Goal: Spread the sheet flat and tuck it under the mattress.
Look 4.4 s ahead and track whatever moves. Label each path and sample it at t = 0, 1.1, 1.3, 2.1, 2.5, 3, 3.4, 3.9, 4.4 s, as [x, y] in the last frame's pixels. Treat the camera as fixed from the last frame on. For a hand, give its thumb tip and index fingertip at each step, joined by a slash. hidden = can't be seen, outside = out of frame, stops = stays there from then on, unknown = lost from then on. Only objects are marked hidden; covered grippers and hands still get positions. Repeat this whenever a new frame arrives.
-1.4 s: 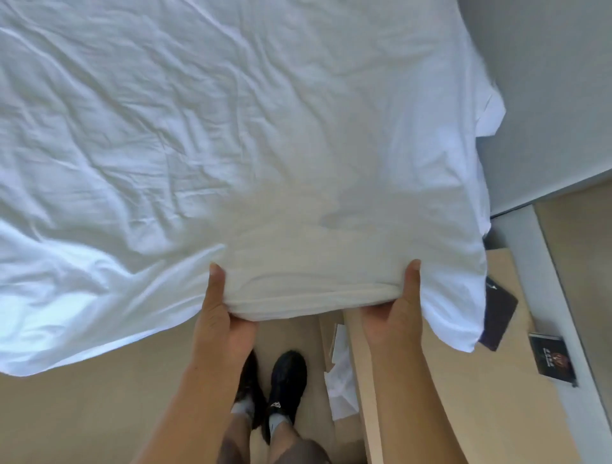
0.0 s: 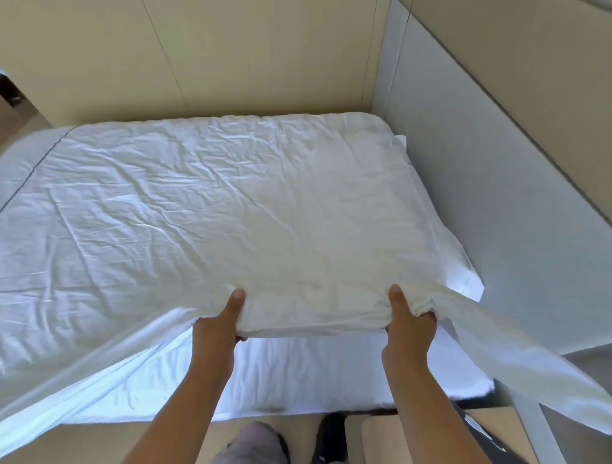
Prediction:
white duvet with a brown stripe: [220, 225] [237, 137] [243, 135] [262, 158] [298, 156] [340, 182] [359, 167] [355, 188] [221, 213]
left hand: [245, 289]/[246, 303] [251, 172]/[252, 197] [254, 165]/[253, 178] [279, 173]/[276, 189] [344, 156]/[340, 161] [379, 168]/[366, 170] [397, 131]/[386, 131] [390, 170]/[376, 169] [365, 192]/[365, 174]
right hand: [393, 284]/[416, 282] [365, 179]/[377, 177] [347, 170]/[354, 172] [331, 171]/[338, 180] [364, 174]/[377, 174] [387, 216]/[412, 222] [445, 210]/[449, 227] [427, 235]/[424, 257] [371, 199]/[392, 191]

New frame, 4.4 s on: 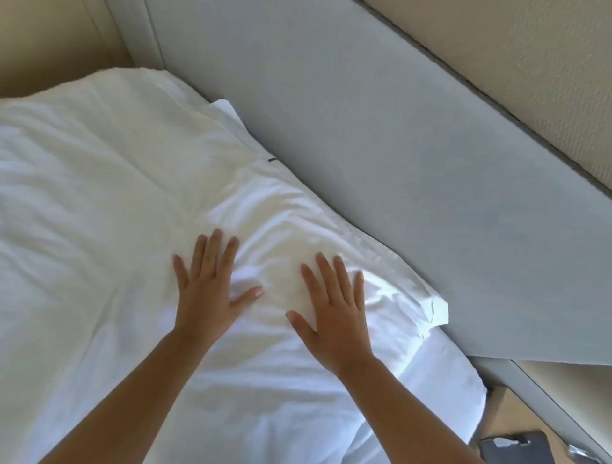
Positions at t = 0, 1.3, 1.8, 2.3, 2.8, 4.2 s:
left hand: [259, 285]/[232, 240] outside unknown
right hand: [290, 309]/[308, 264] outside unknown

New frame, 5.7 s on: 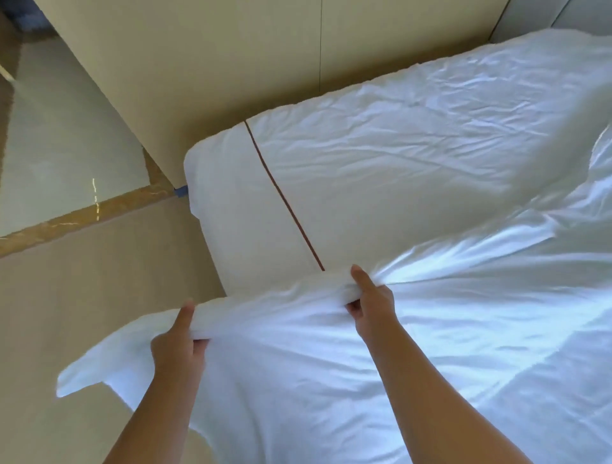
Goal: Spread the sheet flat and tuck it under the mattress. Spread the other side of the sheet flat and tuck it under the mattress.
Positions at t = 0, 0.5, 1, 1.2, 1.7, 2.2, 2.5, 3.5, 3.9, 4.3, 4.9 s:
white duvet with a brown stripe: [402, 230] [340, 224] [348, 232] [363, 247] [340, 230] [318, 241] [323, 245] [449, 178] stops
left hand: [194, 298]/[195, 306] [224, 278]/[221, 286] [242, 268]/[237, 284] [273, 269]/[267, 271] [271, 273]/[259, 258] [247, 268]/[235, 260] [253, 280]/[237, 266] outside outside outside outside
right hand: [349, 266]/[358, 282] [309, 248]/[313, 255] [297, 256]/[309, 263] [306, 301]/[319, 299] [315, 407]/[345, 463] [302, 408]/[306, 449] [304, 410]/[308, 449] outside unknown

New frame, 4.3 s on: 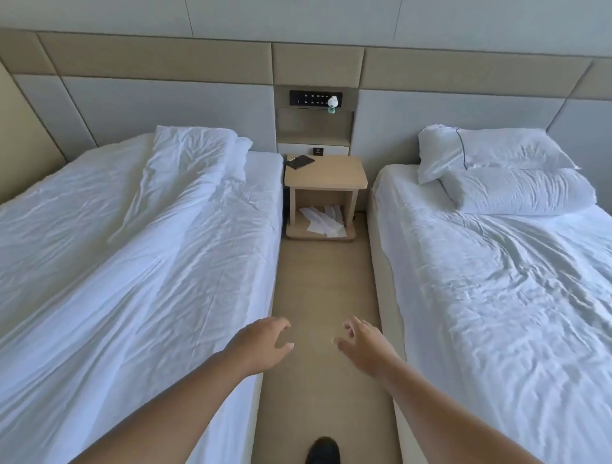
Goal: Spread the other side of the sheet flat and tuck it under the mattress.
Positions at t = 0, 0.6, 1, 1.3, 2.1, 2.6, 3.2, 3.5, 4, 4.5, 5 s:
white duvet with a brown stripe: [96, 258] [96, 258] [96, 258] [96, 258] [96, 258] [120, 260] [123, 240] [129, 212] [135, 212] outside outside
left hand: [292, 340]/[288, 324] [261, 209]/[251, 207] [249, 181]/[237, 185] [214, 175]/[202, 181] [145, 202]/[132, 210] [130, 211]/[127, 221] [110, 211]/[100, 226] [132, 181]/[117, 193] [140, 180]/[132, 191] [155, 187]/[138, 196] [193, 218]/[176, 230]
right hand: [334, 337]/[345, 326] [295, 206]/[295, 202] [265, 165]/[263, 164] [228, 165]/[224, 164] [149, 190]/[140, 191] [143, 191]/[147, 185] [128, 195]/[131, 191] [137, 164]/[138, 167] [144, 151]/[151, 149] [146, 179]/[143, 177] [181, 205]/[170, 209]

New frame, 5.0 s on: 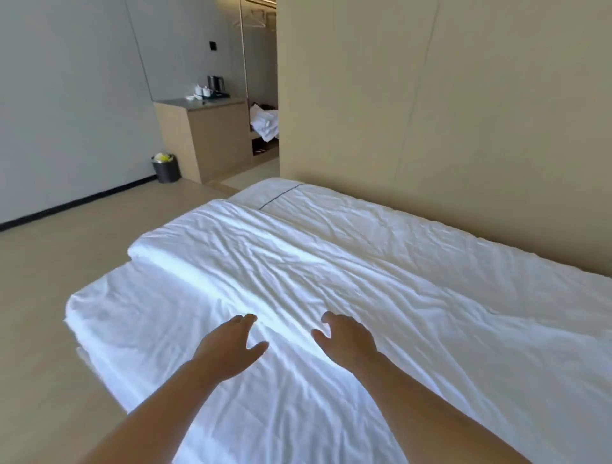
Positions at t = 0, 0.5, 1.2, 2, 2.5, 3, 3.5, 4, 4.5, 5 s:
white duvet with a brown stripe: [392, 282] [392, 282] [392, 282] [392, 282] [392, 282] [392, 282] [392, 282] [392, 282] [305, 198] [301, 185]
left hand: [267, 337]/[256, 312] outside outside outside [118, 116]/[126, 114] [197, 114]/[205, 116] [257, 132]/[264, 135] [296, 175]/[302, 179] [305, 194]/[302, 199] [299, 176]/[298, 188]
right hand: [314, 328]/[324, 317] outside/[29, 289] outside [19, 133]/[38, 135] [138, 122]/[151, 123] [207, 120]/[219, 123] [264, 142]/[272, 147] [294, 179]/[304, 183] [295, 189]/[303, 193] [294, 190]/[303, 193]

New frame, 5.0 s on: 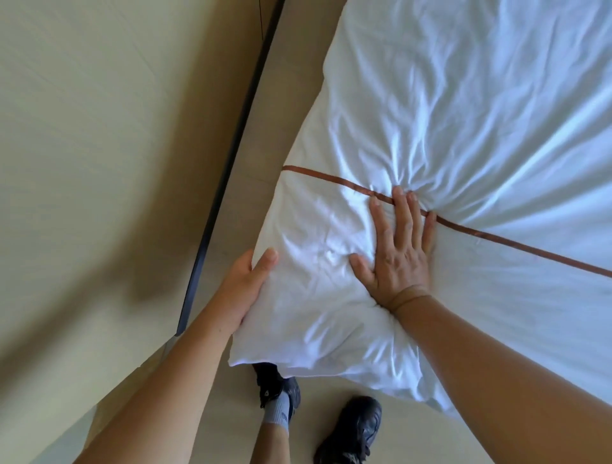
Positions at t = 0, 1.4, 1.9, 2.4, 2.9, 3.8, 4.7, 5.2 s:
white duvet with a brown stripe: [449, 191] hidden hidden hidden hidden outside outside outside

